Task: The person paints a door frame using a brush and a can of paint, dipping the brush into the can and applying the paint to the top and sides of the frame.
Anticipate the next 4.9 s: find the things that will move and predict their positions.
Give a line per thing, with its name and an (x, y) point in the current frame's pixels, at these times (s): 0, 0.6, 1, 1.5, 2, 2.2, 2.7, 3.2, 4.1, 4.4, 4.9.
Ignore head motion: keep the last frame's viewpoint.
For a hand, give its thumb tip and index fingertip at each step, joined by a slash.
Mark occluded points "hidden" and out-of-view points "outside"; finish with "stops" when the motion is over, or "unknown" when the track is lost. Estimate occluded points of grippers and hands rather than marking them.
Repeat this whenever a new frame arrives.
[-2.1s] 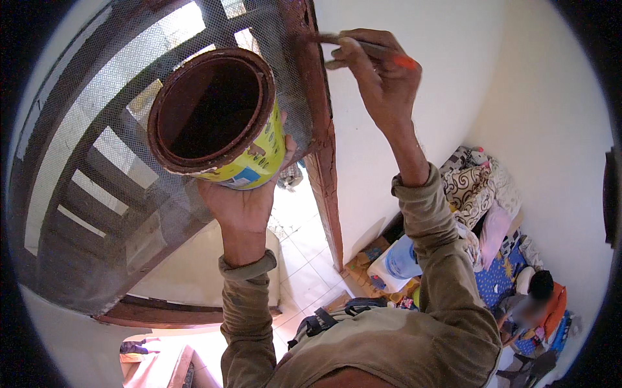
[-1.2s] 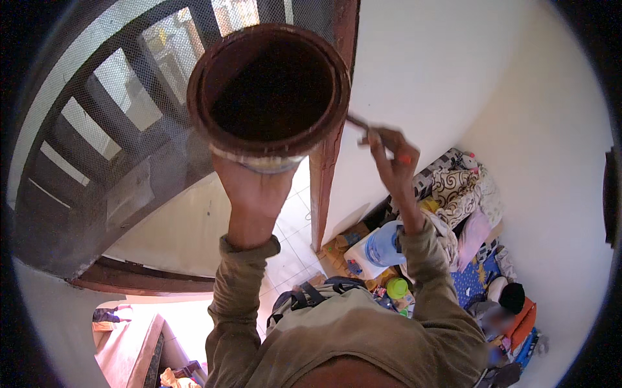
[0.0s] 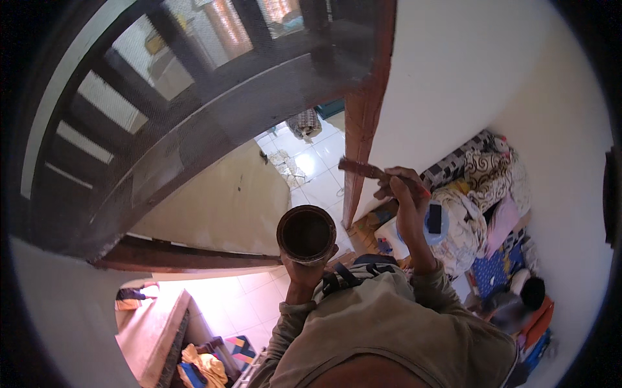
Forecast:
yellow-green paint can: (307, 237) (285, 242) (277, 245) (277, 241) (277, 238) (278, 235) (278, 235) (280, 236) (312, 217) (322, 217) (317, 208)
paintbrush with orange-tipped handle: (384, 176) (391, 146) (398, 132) (402, 118) (385, 133) (380, 119) (396, 126) (314, 163) (328, 199) (319, 209) (358, 190)
left hand: (330, 246)/(314, 223) (273, 245)/(293, 229) (266, 247)/(287, 233) (264, 243)/(286, 229) (257, 240)/(285, 225) (261, 238)/(286, 223) (262, 238)/(285, 222) (281, 241)/(289, 221) (280, 221)/(300, 208) (283, 215)/(306, 203) (280, 212)/(304, 196)
right hand: (395, 179)/(389, 171) (403, 156)/(398, 142) (409, 145)/(404, 131) (402, 128)/(400, 116) (383, 139)/(382, 124) (389, 132)/(382, 118) (388, 137)/(395, 120) (316, 173)/(310, 154) (324, 198)/(329, 191) (311, 215)/(318, 202) (380, 172)/(372, 178)

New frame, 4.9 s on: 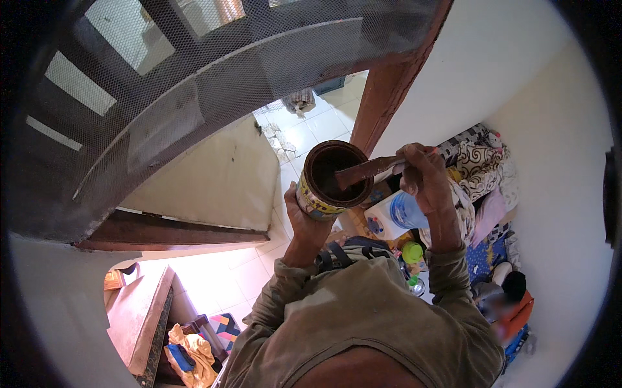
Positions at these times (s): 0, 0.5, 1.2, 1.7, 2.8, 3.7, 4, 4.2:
yellow-green paint can: (334, 180) (328, 174) (292, 175) (269, 199) (256, 212) stops
paintbrush with orange-tipped handle: (387, 164) (382, 168) (360, 150) (362, 126) (328, 144) (351, 126) (426, 100) (407, 108)
left hand: (294, 183)/(320, 167) (289, 183)/(316, 166) (296, 191)/(288, 170) (245, 212)/(271, 189) (264, 222)/(258, 201) (237, 221)/(258, 198) stops
right hand: (411, 148)/(401, 154) (416, 177)/(403, 168) (373, 175)/(371, 156) (360, 144)/(362, 130) (332, 164)/(329, 145) (355, 144)/(354, 131) (420, 111)/(421, 98) (396, 123)/(399, 111)

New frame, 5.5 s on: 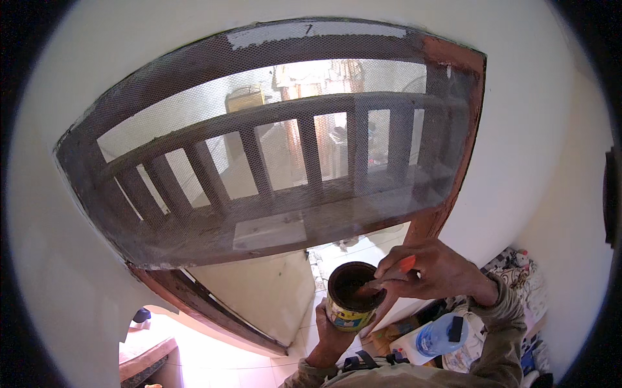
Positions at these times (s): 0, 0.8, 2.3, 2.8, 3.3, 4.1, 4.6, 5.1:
paintbrush with orange-tipped handle: (386, 278) outside (310, 22) (250, 34) (331, 48) (366, 279) (388, 250) (392, 267)
left hand: (352, 306)/(354, 289) (362, 319)/(339, 292) (324, 308)/(339, 295) (332, 312)/(342, 298) (316, 310)/(338, 294) (315, 303)/(342, 289) (316, 305)/(336, 287) (328, 309)/(343, 290)
right hand: (388, 285)/(386, 271) (291, 4)/outside (325, 11)/(321, 9) (254, 8)/(255, 3) (358, 19)/(355, 21) (371, 285)/(367, 276) (401, 233)/(401, 235) (412, 251)/(404, 261)

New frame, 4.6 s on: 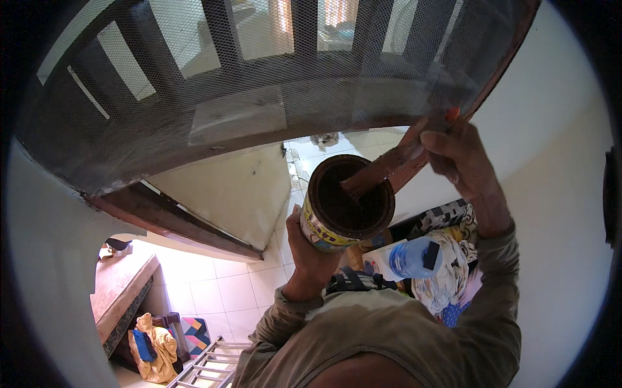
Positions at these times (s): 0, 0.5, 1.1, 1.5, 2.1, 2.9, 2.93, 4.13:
yellow-green paint can: (347, 204) (347, 198) (334, 191) (330, 157) (314, 192) (311, 203) stops
paintbrush with orange-tipped handle: (400, 155) (393, 177) (402, 175) (427, 132) hidden hidden hidden hidden
left hand: (297, 217)/(323, 194) (312, 223)/(330, 198) (354, 222)/(340, 185) (379, 220)/(341, 167) (351, 226)/(303, 178) (278, 215)/(306, 194) (280, 216)/(307, 195) (291, 218)/(302, 198)
right hand: (422, 137)/(419, 140) (420, 163)/(408, 173) (432, 182)/(427, 174) (435, 192)/(450, 173) unknown

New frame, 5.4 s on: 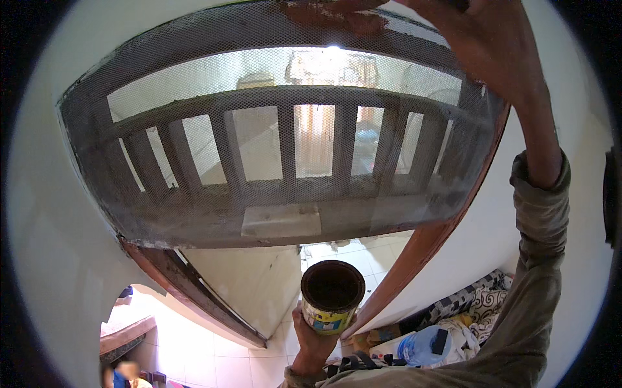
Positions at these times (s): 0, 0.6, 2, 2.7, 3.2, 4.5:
yellow-green paint can: (331, 297) (332, 299) (330, 300) (327, 298) (329, 298) (349, 295)
paintbrush with orange-tipped handle: (374, 3) (350, 6) (417, 22) (438, 43) (410, 9) (445, 57)
left hand: (331, 311)/(327, 291) (327, 310)/(329, 293) (303, 308)/(329, 292) (300, 305)/(329, 290) (300, 305)/(329, 289) (357, 315)/(346, 291)
right hand: outside outside (405, 31)/(408, 26) (442, 50)/(442, 38) (423, 15)/(423, 9) (449, 82)/(446, 48)

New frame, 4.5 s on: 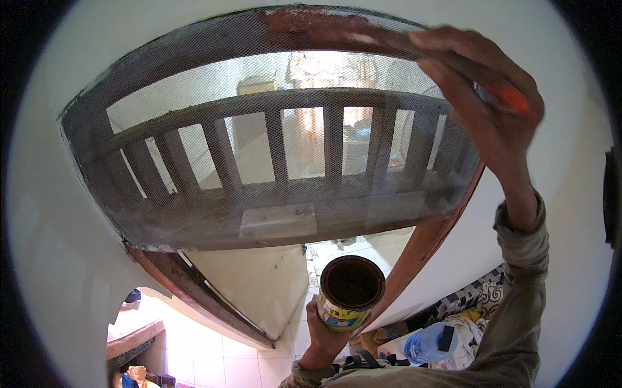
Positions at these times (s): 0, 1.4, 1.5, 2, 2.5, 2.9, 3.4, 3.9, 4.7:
yellow-green paint can: (349, 292) (340, 295) (341, 295) (343, 293) (338, 295) (339, 296) (332, 299) (337, 296) (339, 295)
paintbrush with orange-tipped handle: (423, 50) (365, 23) (382, 16) (458, 64) (425, 60) (472, 43) (454, 50) (430, 35) (452, 29)
left hand: (358, 312)/(346, 288) (309, 299)/(336, 286) (308, 299)/(336, 286) (314, 300)/(340, 285) (304, 301)/(335, 287) (307, 301)/(336, 287) (304, 304)/(333, 289) (308, 302)/(335, 287) (306, 300)/(337, 286)
right hand: (429, 76)/(421, 42) (373, 13)/(389, 8) (391, 11)/(403, 10) (457, 71)/(450, 52) (441, 76)/(425, 56) (482, 55)/(477, 44) (468, 47)/(461, 46) (433, 36)/(438, 30) (439, 36)/(442, 29)

